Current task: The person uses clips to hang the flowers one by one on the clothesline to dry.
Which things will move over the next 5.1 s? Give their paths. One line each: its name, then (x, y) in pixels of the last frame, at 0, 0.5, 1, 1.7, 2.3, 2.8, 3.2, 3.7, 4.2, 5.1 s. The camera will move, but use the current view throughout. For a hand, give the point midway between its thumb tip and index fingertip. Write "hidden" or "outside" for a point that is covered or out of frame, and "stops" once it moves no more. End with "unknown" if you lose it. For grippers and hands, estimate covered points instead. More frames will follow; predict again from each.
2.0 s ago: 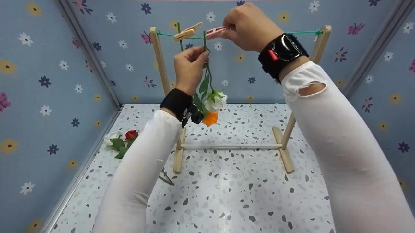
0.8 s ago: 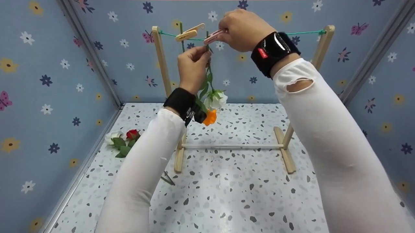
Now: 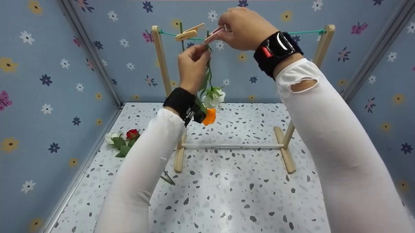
red rose: (134, 137) (134, 137) (134, 137) (134, 137) (134, 137) (134, 137) (134, 137) (134, 137) (134, 137) (146, 141)
left hand: (204, 47) (204, 48) (196, 52) (187, 86) (172, 139) (160, 159) (159, 162) (158, 164) (158, 165) (158, 151)
right hand: (215, 29) (214, 25) (223, 24) (256, 65) (294, 100) (313, 117) (323, 126) (328, 131) (324, 138) (330, 136)

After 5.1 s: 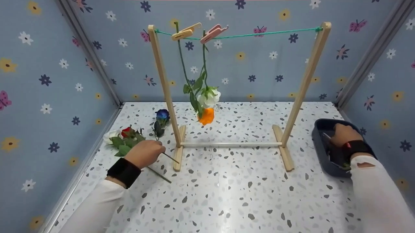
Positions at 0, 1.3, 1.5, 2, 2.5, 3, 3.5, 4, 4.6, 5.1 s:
red rose: (139, 138) (178, 133) (190, 132) (211, 127) (224, 116) (231, 97) (232, 92) (233, 88) stops
beige-pink clothespin with hook: (327, 137) (298, 126) (289, 125) (273, 112) (266, 92) (259, 65) (257, 42) (249, 28) (242, 31) (241, 33)
left hand: (156, 150) (183, 105) (193, 101) (212, 93) (224, 85) (231, 72) (231, 64) stops
right hand: (328, 134) (290, 127) (281, 124) (265, 108) (258, 88) (254, 62) (254, 36) (245, 22) (237, 27) (236, 29)

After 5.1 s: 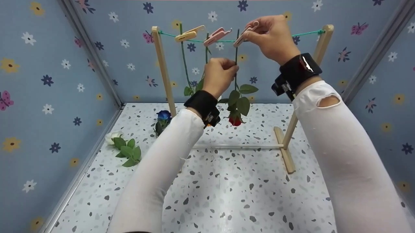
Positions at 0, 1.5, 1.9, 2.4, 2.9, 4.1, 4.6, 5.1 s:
left hand: (233, 63) (230, 64) (224, 70) (204, 94) (172, 118) (172, 148) (176, 149) (179, 151)
right hand: (239, 31) (244, 24) (255, 26) (263, 61) (282, 89) (325, 134) (329, 153) unknown

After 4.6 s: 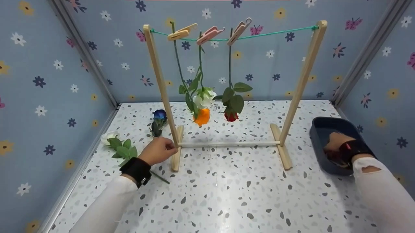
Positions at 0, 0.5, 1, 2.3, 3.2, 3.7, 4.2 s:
pale pink clothespin with hook: hidden hidden (329, 142) (242, 148) (238, 151) (244, 152) (243, 156)
left hand: (173, 148) (176, 150) (183, 151) (234, 150) (218, 151) (167, 135) (152, 142)

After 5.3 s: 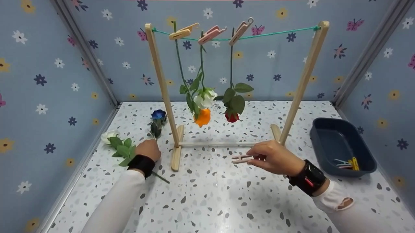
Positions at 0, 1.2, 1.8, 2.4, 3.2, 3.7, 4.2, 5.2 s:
blue rose: (156, 128) (155, 120) (147, 133) (184, 133) (222, 126) (234, 109) (253, 92) (255, 83)
pale pink clothespin with hook: (244, 159) (244, 159) (244, 155) (245, 151) (262, 114) (271, 68) (278, 48) (268, 31)
left hand: (151, 147) (136, 118) (141, 101) (181, 110) (220, 96) (237, 73) (249, 61) (250, 49)
right hand: (243, 157) (242, 157) (242, 153) (244, 150) (263, 112) (273, 68) (281, 44) (269, 26)

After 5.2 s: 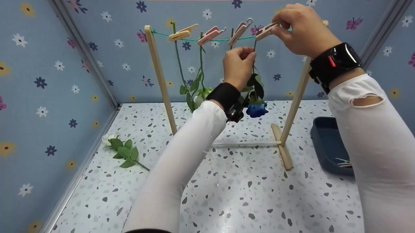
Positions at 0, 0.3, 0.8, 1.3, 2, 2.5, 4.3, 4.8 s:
light blue clothespin: (342, 161) (342, 161) (342, 161) (342, 161) (342, 161) (342, 161) hidden (314, 133)
left hand: (250, 49) (251, 49) (251, 49) (251, 49) (252, 50) (249, 61) (211, 142) (218, 145)
right hand: (268, 26) (267, 26) (266, 29) (267, 30) (266, 26) (284, 19) (332, 152) (306, 125)

